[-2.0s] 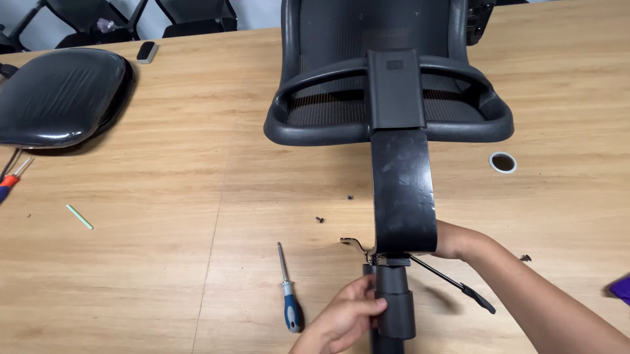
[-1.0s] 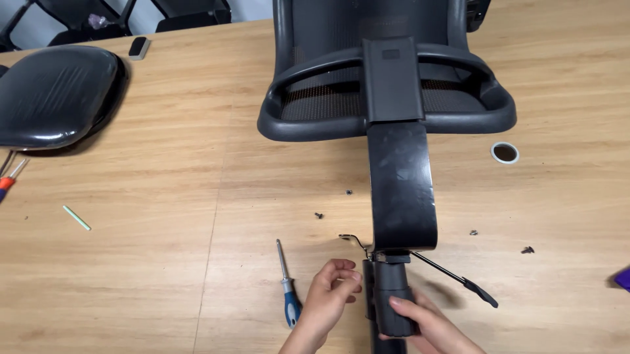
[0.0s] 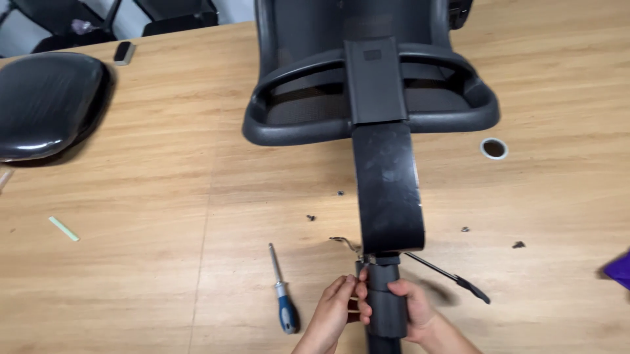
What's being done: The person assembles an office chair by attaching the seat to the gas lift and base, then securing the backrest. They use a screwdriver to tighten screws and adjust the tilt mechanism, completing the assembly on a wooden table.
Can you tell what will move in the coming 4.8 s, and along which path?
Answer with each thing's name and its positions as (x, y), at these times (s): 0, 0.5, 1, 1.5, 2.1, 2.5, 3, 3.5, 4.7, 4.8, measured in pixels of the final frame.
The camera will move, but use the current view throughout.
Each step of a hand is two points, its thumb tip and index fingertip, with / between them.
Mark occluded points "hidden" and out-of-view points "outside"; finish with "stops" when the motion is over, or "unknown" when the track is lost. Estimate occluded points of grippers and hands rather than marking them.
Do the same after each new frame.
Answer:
small metal nut: (465, 229) (465, 229) (465, 229) (465, 229) (465, 229) (464, 223) hidden hidden (393, 332) (394, 332)
left hand: (350, 277)/(362, 291) (349, 274)/(368, 286) (385, 265)/(373, 282) (393, 272)/(376, 271) (385, 297)/(385, 286) (385, 297)/(381, 283) (409, 300)/(400, 295) (384, 291)/(394, 285) (381, 289)/(388, 285) (381, 289)/(388, 285)
right hand: (391, 284)/(363, 275) (392, 281)/(359, 272) (387, 309)/(368, 290) (387, 313)/(370, 305) (413, 316)/(397, 314) (450, 221)/(469, 212) (460, 230)/(468, 231) (411, 338)/(410, 338) (400, 331)/(388, 328) (400, 331)/(388, 329)

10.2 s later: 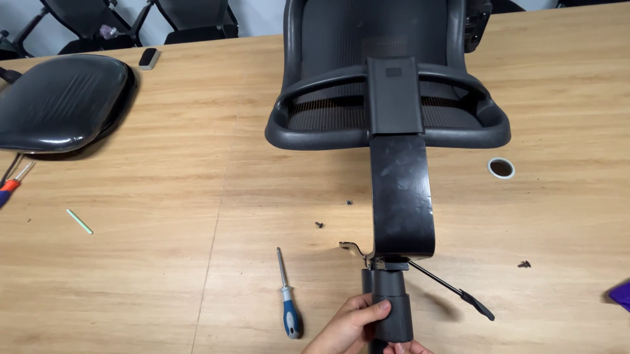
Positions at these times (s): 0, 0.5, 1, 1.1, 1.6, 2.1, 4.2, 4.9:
black mesh backrest with bracket, tilt mechanism and gas lift: (398, 147) (395, 147) (396, 150) (394, 147) (399, 144) (399, 146) (436, 143) (420, 160)
left hand: (386, 302)/(395, 303) (386, 303)/(397, 305) (396, 308)/(383, 279) (396, 298)/(379, 271) (350, 249)/(346, 242) (368, 222)/(376, 216) (381, 165)/(391, 164) (384, 214)/(391, 191)

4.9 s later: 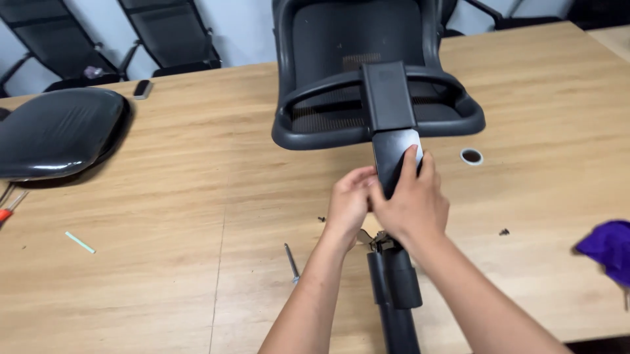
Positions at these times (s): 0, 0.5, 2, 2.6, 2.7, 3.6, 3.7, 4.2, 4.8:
black mesh backrest with bracket, tilt mechanism and gas lift: (396, 138) (403, 139) (483, 115) (493, 158) (491, 161) (495, 179) (494, 180) (520, 176) (522, 181)
left hand: (374, 183)/(377, 167) (380, 200)/(391, 195) (429, 214)/(425, 214) (449, 234)/(438, 240) (444, 236)/(437, 238) (464, 249)/(452, 240) (467, 254)/(451, 242) (474, 245)/(460, 244) (552, 269)/(549, 261)
right hand: (381, 176)/(414, 143) (389, 200)/(427, 135) (482, 164)/(496, 118) (493, 204)/(482, 180) (488, 203)/(480, 186) (493, 215)/(494, 211) (491, 218)/(493, 208) (502, 229)/(496, 214) (545, 277)/(554, 238)

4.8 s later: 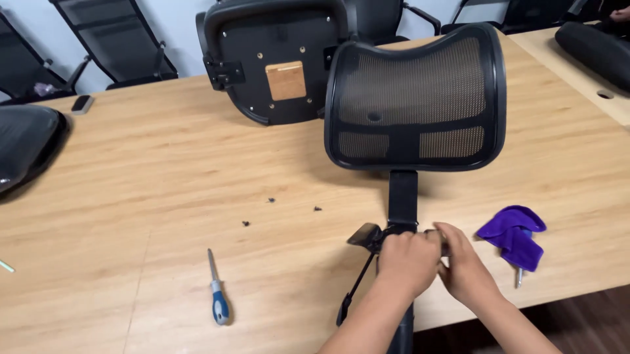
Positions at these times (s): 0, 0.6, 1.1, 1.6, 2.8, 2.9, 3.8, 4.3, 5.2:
black mesh backrest with bracket, tilt mechanism and gas lift: (404, 174) (386, 171) (383, 173) (397, 183) (415, 148) (417, 145) (405, 143) (418, 138) (423, 138)
left hand: (428, 257)/(426, 249) (478, 236)/(467, 233) (469, 239)/(459, 217) (407, 229)/(406, 230) (366, 170)/(374, 153) (368, 165)/(375, 151) (419, 135)/(417, 131) (388, 102)/(384, 99) (247, 38)/(241, 0)
right hand: (431, 265)/(434, 227) (405, 307)/(417, 275) (423, 282)/(419, 272) (444, 246)/(432, 262) (406, 143)/(397, 169) (409, 138)/(401, 163) (451, 131)/(452, 147) (428, 89)/(452, 92) (306, 28)/outside

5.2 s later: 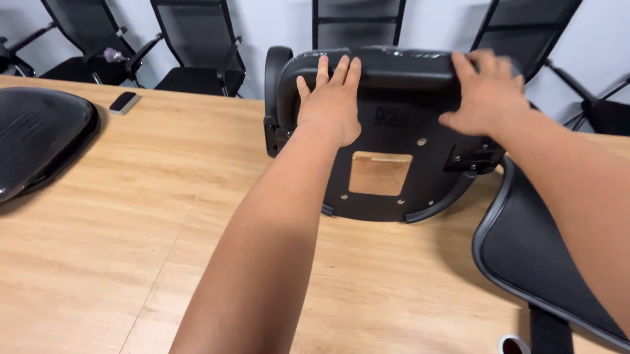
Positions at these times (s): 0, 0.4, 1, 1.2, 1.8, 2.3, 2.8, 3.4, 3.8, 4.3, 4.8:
black chair seat with armrests and wooden patch: (384, 136) (384, 139) (338, 176) (326, 200) (393, 191) outside (618, 303) (573, 278) (586, 280) (610, 267) (610, 267)
left hand: (342, 120)/(354, 57) (337, 113)/(352, 63) (280, 197)/(298, 130) (209, 239)/(214, 161) (188, 286)/(215, 180) outside outside (582, 232)/outside (565, 281)/(602, 203) outside outside/(307, 351)
right hand: (444, 117)/(460, 54) (444, 114)/(455, 76) (456, 164)/(463, 93) (446, 210)/(440, 143) outside unknown

